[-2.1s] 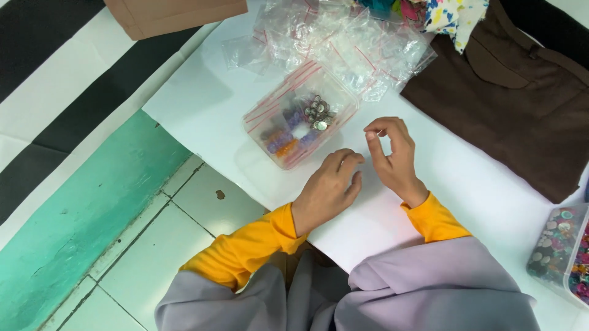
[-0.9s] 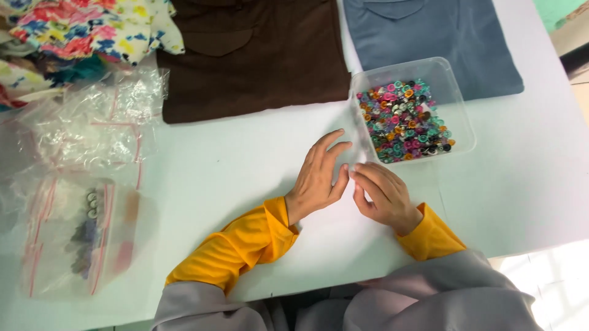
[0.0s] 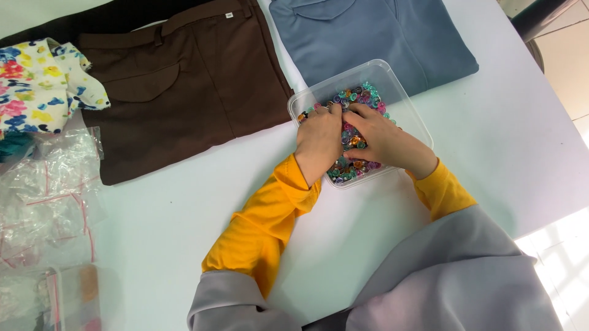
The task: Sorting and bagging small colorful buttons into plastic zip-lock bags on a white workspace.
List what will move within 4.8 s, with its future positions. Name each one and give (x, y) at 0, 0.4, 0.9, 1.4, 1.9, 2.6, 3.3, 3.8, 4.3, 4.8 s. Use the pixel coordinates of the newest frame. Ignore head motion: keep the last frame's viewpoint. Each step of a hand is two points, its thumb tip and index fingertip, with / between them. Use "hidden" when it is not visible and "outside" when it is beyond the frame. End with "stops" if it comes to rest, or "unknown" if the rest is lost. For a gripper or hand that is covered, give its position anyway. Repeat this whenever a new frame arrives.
translucent teal button: hidden hidden hidden hidden hidden hidden hidden (338, 123) (244, 178) (240, 171)
translucent teal button: hidden hidden hidden hidden hidden hidden hidden (357, 116) (264, 200) (257, 164)
left hand: (334, 137)/(332, 118) (340, 122)/(340, 113) (345, 120)/(343, 108) (339, 132)/(339, 117) (332, 127)/(335, 122) (334, 133)/(335, 132) (345, 130)/(345, 114) (341, 128)/(344, 119) (244, 179)/(241, 177) (238, 177)/(241, 170)
right hand: (346, 154)/(336, 116) (362, 124)/(356, 111) (365, 116)/(357, 110) (352, 133)/(349, 114) (353, 131)/(351, 114) (364, 127)/(356, 129) (362, 118)/(355, 106) (361, 116)/(356, 112) (260, 203)/(257, 198) (254, 170)/(248, 164)

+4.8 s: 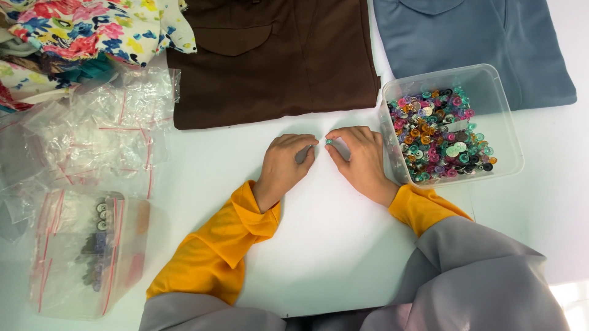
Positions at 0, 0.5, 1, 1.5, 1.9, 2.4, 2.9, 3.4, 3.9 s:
left hand: (311, 149)/(317, 143) (308, 150)/(315, 143) (330, 161)/(337, 148) (422, 156)/(417, 125) (414, 139)/(421, 115) (435, 107)/(459, 82) (412, 136)/(417, 126) (432, 118)/(439, 122) (444, 110)/(449, 108)
right hand: (329, 146)/(328, 138) (329, 148)/(328, 139) (337, 191)/(334, 186) (438, 143)/(442, 114) (436, 137)/(432, 115) (467, 113)/(465, 97) (452, 134)/(434, 117) (451, 125)/(447, 111) (459, 120)/(455, 113)

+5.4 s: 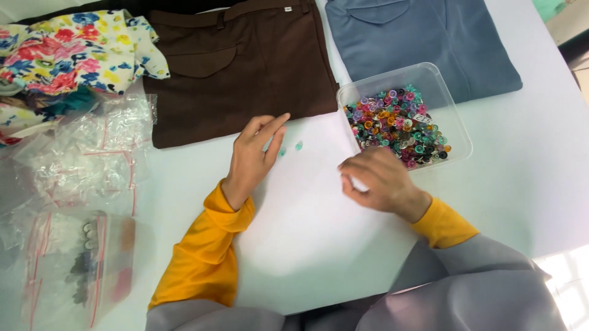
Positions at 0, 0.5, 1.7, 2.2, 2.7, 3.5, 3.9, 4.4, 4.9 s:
left hand: (282, 130)/(288, 118) (238, 162)/(237, 161) (240, 164)/(241, 155) (232, 164)/(237, 156) (232, 164)/(235, 154) (342, 175)/(346, 161) (375, 140)/(376, 106) (376, 111)/(384, 101) (388, 133)/(395, 106)
right hand: (342, 177)/(341, 172) (243, 172)/(244, 171) (279, 153)/(274, 145) (275, 154)/(268, 145) (294, 148)/(286, 140) (363, 160)/(363, 143) (385, 147)/(385, 104) (403, 121)/(397, 103) (422, 108)/(412, 94)

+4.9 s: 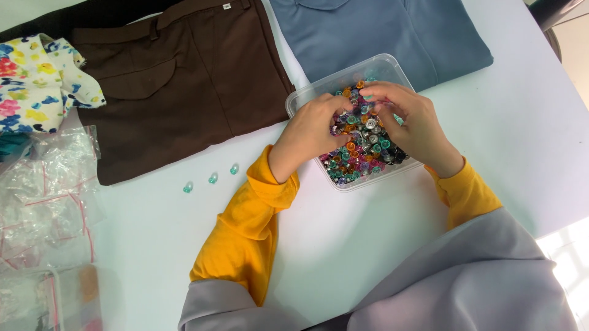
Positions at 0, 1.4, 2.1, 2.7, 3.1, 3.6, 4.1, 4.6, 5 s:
translucent teal button: hidden hidden hidden (274, 176) (243, 186) (241, 182) stops
translucent teal button: hidden hidden hidden (322, 200) (268, 179) (267, 170) (261, 172) stops
left hand: (348, 137)/(351, 107) (347, 127)/(349, 119) (350, 125)/(338, 134) (271, 181)/(270, 177) (236, 194)/(236, 187) (235, 189)/(233, 183) (239, 193)/(231, 182) (329, 146)/(332, 129) (339, 129)/(336, 109)
right hand: (378, 106)/(365, 93) (373, 119)/(361, 100) (373, 126)/(359, 120) (317, 214)/(316, 214) (260, 184)/(250, 178) (260, 178)/(256, 167) (258, 180)/(253, 172) (352, 127)/(342, 122) (360, 125)/(351, 101)

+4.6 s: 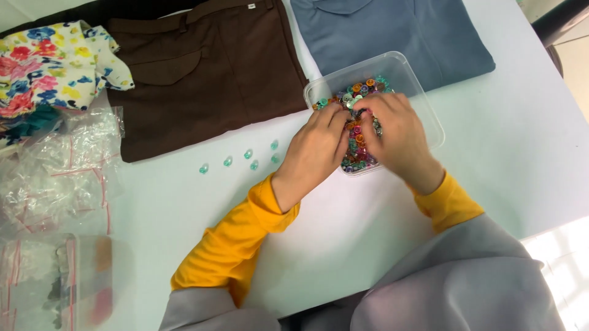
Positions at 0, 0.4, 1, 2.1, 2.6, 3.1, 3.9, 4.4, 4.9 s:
translucent teal button: hidden hidden hidden hidden hidden (367, 111) (252, 182) (202, 189) (201, 187)
translucent teal button: hidden hidden hidden hidden hidden hidden (296, 189) (231, 179) (234, 176)
left hand: (343, 131)/(347, 115) (351, 122)/(349, 103) (351, 116)/(357, 105) (365, 116)/(367, 111) (370, 121)/(363, 114) (367, 117)/(369, 109) (256, 184)/(253, 180) (201, 192)/(199, 187) (200, 192)/(201, 184)
right hand: (365, 115)/(356, 110) (372, 118)/(364, 95) (380, 115)/(368, 102) (383, 112)/(371, 101) (380, 108)/(374, 94) (389, 126)/(387, 121) (295, 190)/(289, 189) (223, 183)/(223, 178) (226, 181)/(226, 174)

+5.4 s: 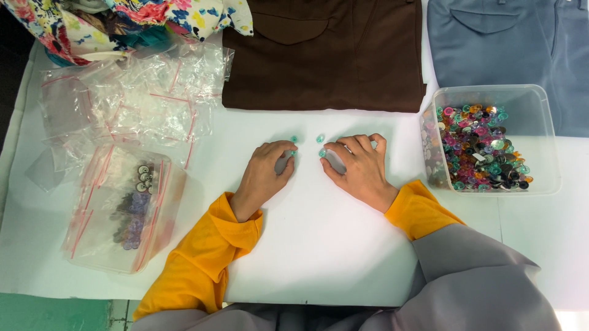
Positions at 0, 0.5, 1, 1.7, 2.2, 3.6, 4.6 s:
translucent teal button: hidden hidden hidden hidden hidden (486, 135) (265, 146)
translucent teal button: hidden hidden hidden hidden hidden (502, 128) (264, 166)
left hand: (291, 159)/(296, 149) (343, 169)/(351, 157) (444, 173)/(453, 148) (468, 128)/(474, 128) (459, 146)/(469, 136) (483, 141)/(493, 130) (264, 151)/(266, 142)
right hand: (324, 157)/(326, 147) (402, 161)/(398, 153) (459, 184)/(468, 128) (509, 137)/(507, 121) (518, 138)/(504, 127) (502, 131)/(502, 124) (266, 166)/(262, 163)

